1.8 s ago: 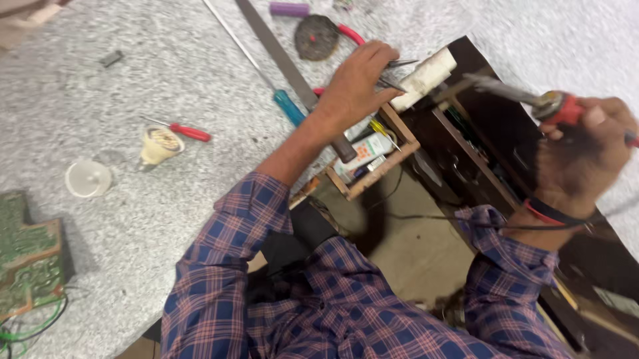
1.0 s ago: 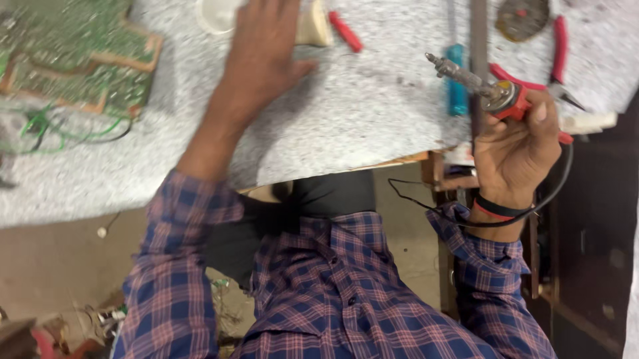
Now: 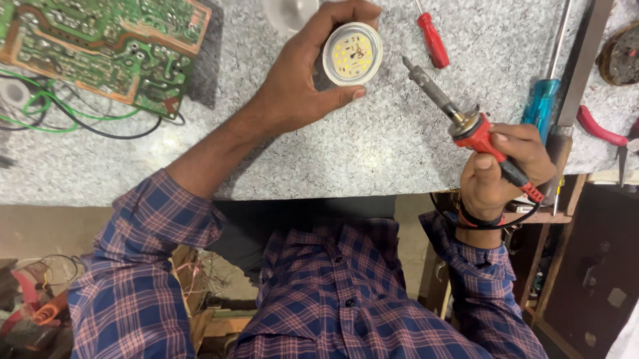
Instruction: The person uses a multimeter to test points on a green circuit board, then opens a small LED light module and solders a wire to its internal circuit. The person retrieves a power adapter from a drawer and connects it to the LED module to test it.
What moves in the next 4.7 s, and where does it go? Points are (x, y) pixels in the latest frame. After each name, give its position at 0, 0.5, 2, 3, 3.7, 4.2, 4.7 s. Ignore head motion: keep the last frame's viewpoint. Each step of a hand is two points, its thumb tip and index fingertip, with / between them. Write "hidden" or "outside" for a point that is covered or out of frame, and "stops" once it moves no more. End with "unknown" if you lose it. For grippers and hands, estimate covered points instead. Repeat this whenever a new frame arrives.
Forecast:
red soldering iron: (470, 130) (441, 130) (443, 116) (440, 123) (455, 108) (452, 106) (453, 101)
LED bulb body: (352, 55) (358, 63) (350, 66) (348, 67) (347, 70) stops
left hand: (365, 96)/(367, 23) (363, 101)/(379, 32) (363, 101)/(377, 35) (360, 102)/(372, 27) (356, 103)/(371, 32) stops
right hand: (483, 156)/(496, 139) (442, 157)/(461, 138) (454, 145)/(466, 124) (440, 153)/(460, 135) (484, 128)/(484, 108) (485, 118)/(480, 103) (491, 108)/(477, 96)

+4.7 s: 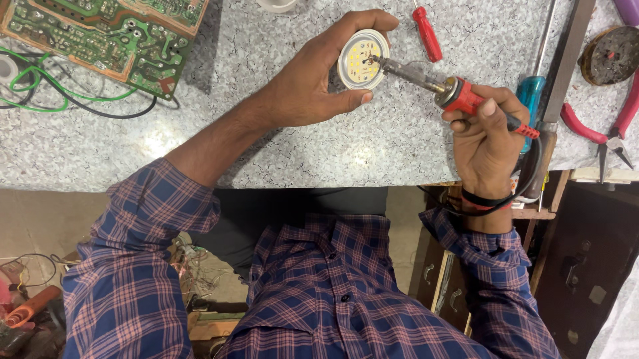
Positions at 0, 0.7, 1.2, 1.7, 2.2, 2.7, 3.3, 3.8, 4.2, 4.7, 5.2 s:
red soldering iron: (455, 96) (444, 103) (442, 112) (439, 126) (440, 126) (441, 126) (450, 116) (443, 121) (442, 115) (446, 119) (600, 191)
LED bulb body: (363, 60) (359, 54) (357, 61) (353, 65) (355, 66) (356, 65) (356, 63) (356, 59) (352, 62) (352, 63) (325, 78)
left hand: (369, 96)/(384, 26) (368, 94)/(378, 20) (345, 90)/(380, 33) (334, 66)/(377, 39) (334, 68)/(379, 37) (334, 64)/(378, 37) (336, 66)/(376, 41) (342, 64)/(378, 39) (345, 65)/(372, 46) (343, 63)/(372, 47) (321, 102)/(345, 48)
right hand: (492, 102)/(478, 91) (461, 126)/(470, 105) (445, 138)/(461, 120) (440, 149)/(458, 135) (443, 147)/(460, 137) (440, 145)/(457, 136) (454, 140)/(470, 126) (446, 144)/(455, 136) (448, 143)/(465, 126) (456, 145)/(471, 129) (620, 222)/(609, 204)

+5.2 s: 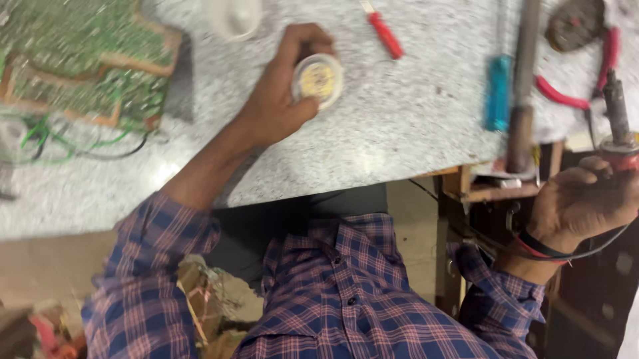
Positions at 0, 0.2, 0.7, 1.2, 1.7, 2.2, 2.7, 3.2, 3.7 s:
red soldering iron: (621, 150) (620, 209) hidden hidden (482, 45) (482, 45) (482, 45) (482, 45) hidden
LED bulb body: (318, 81) (299, 100) (287, 110) (223, 91) (223, 91) (223, 91) (223, 91) (223, 91) hidden
dark wooden drawer: hidden hidden hidden hidden (455, 316) (455, 316) (455, 316) (455, 316) (462, 332)
left hand: (314, 101)/(327, 45) (308, 126)/(324, 73) (335, 164)/(351, 141) (451, 224)/(466, 222) (445, 277)/(452, 275) (450, 298)/(457, 297) (454, 350)/(461, 350) (465, 345)/(474, 345) (470, 353)/(477, 348)
right hand: outside/(630, 160) outside unknown

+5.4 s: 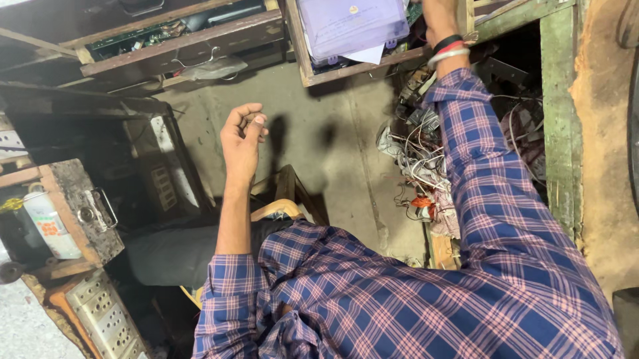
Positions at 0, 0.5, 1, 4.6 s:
purple plastic folder: (351, 24) (351, 24) (351, 24) (364, 9)
left hand: (268, 92)/(268, 78) (271, 81)/(271, 68) (299, 74)/(295, 58) (372, 15)/outside

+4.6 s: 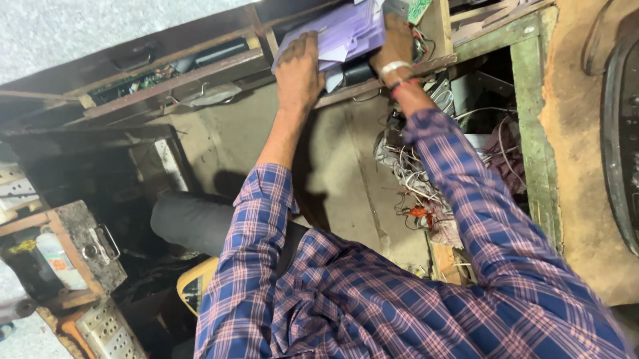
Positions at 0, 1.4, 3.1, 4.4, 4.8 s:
white tester box with black lead: hidden (259, 189) outside outside outside
red test lead: (421, 42) (421, 42) hidden outside outside
purple plastic folder: (334, 37) (343, 69) stops
left hand: (324, 59)/(320, 1) (246, 166)/(247, 142) outside outside outside
right hand: (363, 35)/outside (318, 170)/(307, 144) unknown

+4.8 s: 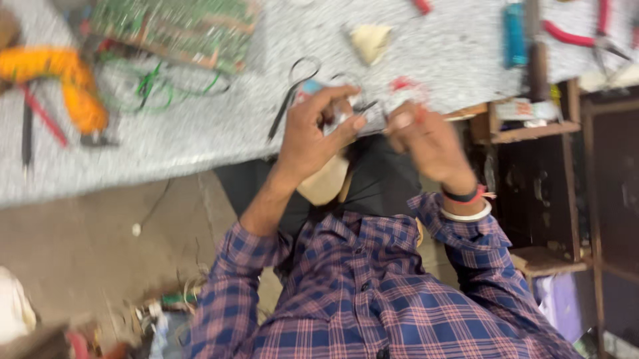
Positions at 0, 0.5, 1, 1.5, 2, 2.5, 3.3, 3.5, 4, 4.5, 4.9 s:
white tester box with black lead: (324, 100) (351, 115) (365, 120) (345, 118) (346, 127) (365, 134) (368, 135) (366, 128) (360, 111) (365, 117) (419, 71)
red test lead: (409, 95) (423, 120) (390, 116) (369, 123) (417, 108) (381, 123) (381, 113) (379, 112) (368, 84) (369, 81) (381, 93)
left hand: (360, 126)/(352, 89) (414, 123)/(417, 89) (370, 148)/(364, 87) (359, 125)/(321, 75) (358, 139)/(308, 84) (374, 150)/(352, 94) (375, 148)/(340, 71) (374, 142)/(338, 63) (370, 119)/(322, 44) (341, 91)/(321, 47) (396, 130)/(388, 78)
right hand: (398, 115)/(393, 131) (419, 128)/(422, 99) (396, 116)/(399, 111) (375, 123)/(369, 120) (420, 100)/(410, 102) (391, 119)/(386, 111) (391, 112)/(384, 104) (389, 117)/(378, 104) (359, 148)/(368, 75) (365, 156)/(368, 74) (457, 107)/(384, 45)

